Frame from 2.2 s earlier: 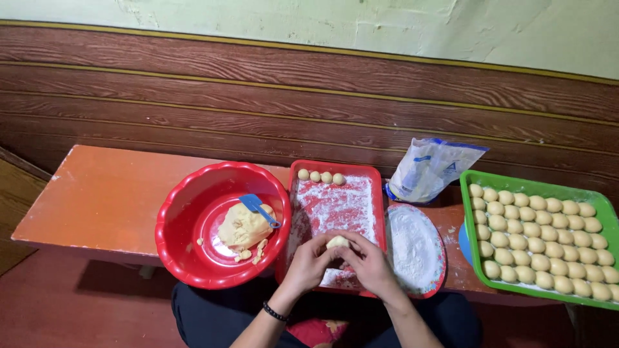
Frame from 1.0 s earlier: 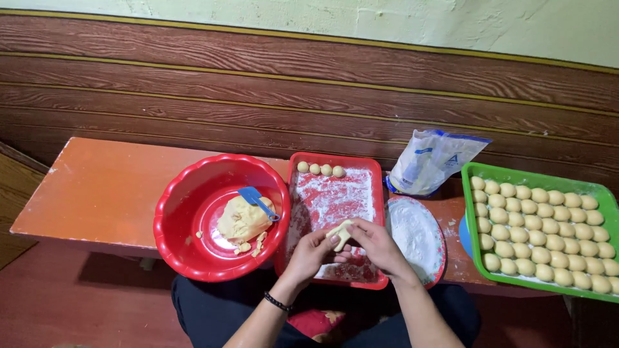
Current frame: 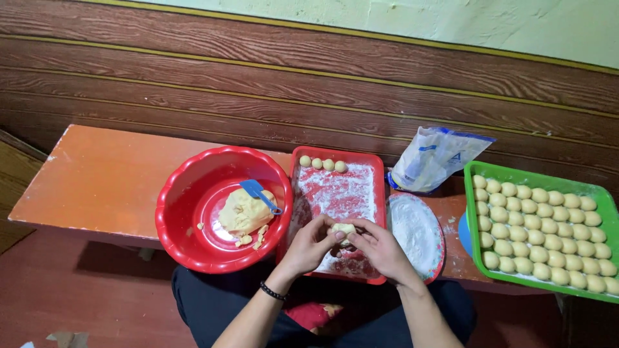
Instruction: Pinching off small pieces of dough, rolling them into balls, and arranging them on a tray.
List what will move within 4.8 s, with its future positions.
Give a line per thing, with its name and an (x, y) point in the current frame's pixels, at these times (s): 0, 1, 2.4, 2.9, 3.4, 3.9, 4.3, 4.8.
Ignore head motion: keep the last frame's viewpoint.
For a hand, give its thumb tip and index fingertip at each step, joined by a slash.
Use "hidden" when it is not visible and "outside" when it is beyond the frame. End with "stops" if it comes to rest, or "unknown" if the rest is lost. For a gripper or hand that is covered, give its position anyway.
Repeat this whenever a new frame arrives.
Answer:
small piece of pale yellow dough: (343, 229) hidden (354, 238) (341, 223) (345, 217) (352, 219) (353, 212) (350, 218)
left hand: (341, 233)/(340, 230) (371, 225)/(376, 204) (352, 242)/(350, 238) (335, 229)/(335, 221) (343, 219)/(347, 212) (343, 224)/(341, 213) (353, 219)/(352, 211) (345, 221)/(344, 215)
right hand: (346, 237)/(342, 219) (399, 196)/(377, 166) (355, 242)/(352, 232) (351, 223)/(347, 212) (358, 230)/(352, 228) (358, 222)/(359, 210) (360, 214)/(358, 203) (362, 218)/(360, 208)

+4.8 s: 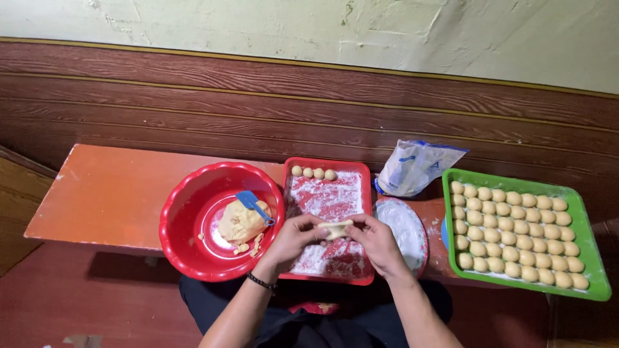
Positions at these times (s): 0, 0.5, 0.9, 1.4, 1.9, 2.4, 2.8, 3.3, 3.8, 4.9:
small piece of pale yellow dough: (336, 228) (334, 221) (335, 218) (331, 198) (335, 216) (338, 221) (338, 218) (337, 222) (334, 225) (334, 218)
left hand: (330, 232)/(330, 226) (317, 221)/(320, 214) (317, 221)/(321, 215) (334, 206)/(327, 194) (337, 224)/(334, 210) (331, 223)/(332, 217) (328, 219)/(329, 208) (334, 227)/(328, 204) (335, 230)/(335, 221) (337, 222)/(334, 210)
right hand: (347, 227)/(346, 218) (352, 222)/(351, 214) (355, 215)/(355, 205) (332, 229)/(332, 209) (338, 221)/(339, 208) (349, 219)/(348, 210) (347, 217)/(347, 207) (343, 225)/(344, 206) (341, 227)/(337, 217) (335, 226)/(337, 211)

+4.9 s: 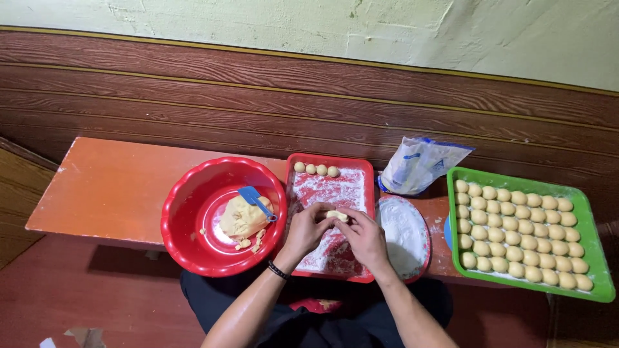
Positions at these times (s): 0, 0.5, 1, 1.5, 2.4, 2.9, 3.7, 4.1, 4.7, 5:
left hand: (339, 220)/(336, 207) (334, 224)/(335, 212) (323, 216)/(325, 206) (339, 212)/(333, 197) (342, 219)/(341, 208) (333, 222)/(333, 211) (335, 215)/(330, 198) (330, 214)/(326, 201) (335, 224)/(333, 215) (336, 224)/(337, 213)
right hand: (337, 224)/(339, 208) (347, 220)/(346, 209) (352, 220)/(350, 209) (347, 232)/(351, 201) (349, 218)/(346, 208) (349, 219)/(349, 211) (346, 228)/(351, 203) (349, 227)/(346, 206) (342, 225)/(342, 211) (349, 224)/(347, 211)

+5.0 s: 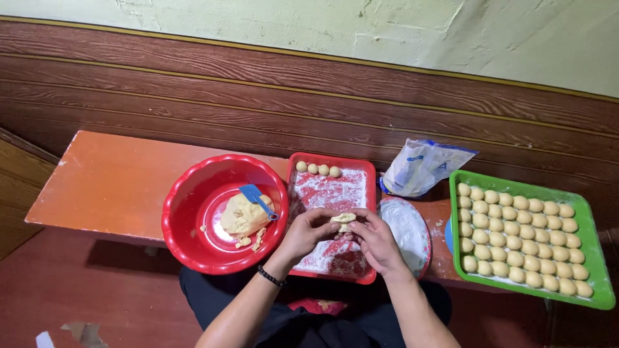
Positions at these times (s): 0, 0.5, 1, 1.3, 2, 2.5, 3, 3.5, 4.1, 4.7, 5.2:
small piece of pale yellow dough: (342, 219) (340, 223) (343, 217) (339, 221) (342, 220) (340, 221) (335, 201) (340, 214) (341, 219) (337, 200) (342, 213)
left hand: (338, 224)/(339, 212) (335, 220)/(338, 207) (343, 225)/(343, 217) (340, 226)/(337, 215) (337, 223)/(336, 212) (325, 221)/(327, 210) (344, 214)/(330, 189) (342, 221)/(340, 206) (329, 218)/(330, 207) (338, 212)/(329, 193) (342, 215)/(342, 206)
right hand: (351, 224)/(349, 211) (345, 225)/(344, 215) (348, 223)/(347, 209) (343, 225)/(342, 213) (349, 223)/(348, 210) (357, 223)/(354, 211) (343, 234)/(352, 199) (344, 222)/(344, 206) (356, 221)/(354, 210) (347, 231)/(354, 197) (344, 224)/(341, 207)

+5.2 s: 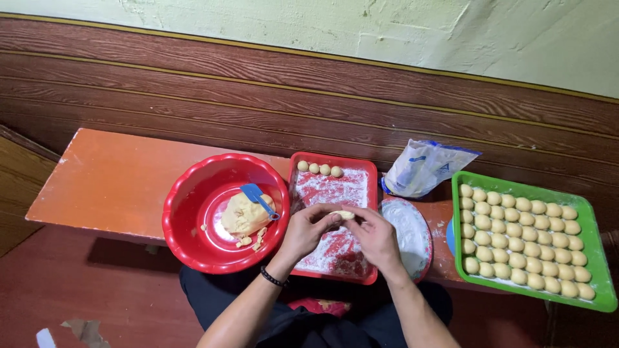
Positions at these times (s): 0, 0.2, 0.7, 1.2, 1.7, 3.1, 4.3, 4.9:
left hand: (343, 216)/(344, 207) (341, 221)/(339, 207) (332, 220)/(334, 208) (323, 214)/(326, 203) (321, 211)/(323, 202) (332, 217)/(332, 206) (340, 212)/(335, 196) (344, 219)/(342, 207)
right hand: (346, 225)/(343, 208) (348, 222)/(347, 208) (352, 229)/(351, 213) (357, 219)/(356, 205) (365, 213)/(366, 200) (352, 222)/(352, 208) (363, 216)/(368, 196) (352, 218)/(352, 205)

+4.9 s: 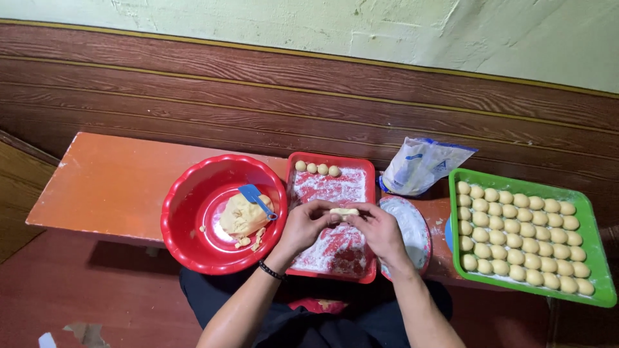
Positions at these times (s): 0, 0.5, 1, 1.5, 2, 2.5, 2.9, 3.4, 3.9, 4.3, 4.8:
left hand: (340, 219)/(338, 207) (328, 213)/(328, 204) (325, 207)/(321, 195) (338, 214)/(334, 198) (336, 213)/(338, 205) (338, 216)/(338, 209) (341, 224)/(338, 211) (337, 218)/(331, 195) (337, 216)/(337, 200) (328, 219)/(329, 205) (325, 214)/(325, 201)
right hand: (348, 218)/(348, 204) (352, 219)/(352, 205) (358, 213)/(357, 200) (351, 217)/(361, 194) (346, 217)/(347, 204) (340, 221)/(339, 206) (347, 224)/(345, 209) (342, 219)/(344, 207) (343, 221)/(343, 208) (355, 222)/(353, 205) (359, 216)/(360, 201)

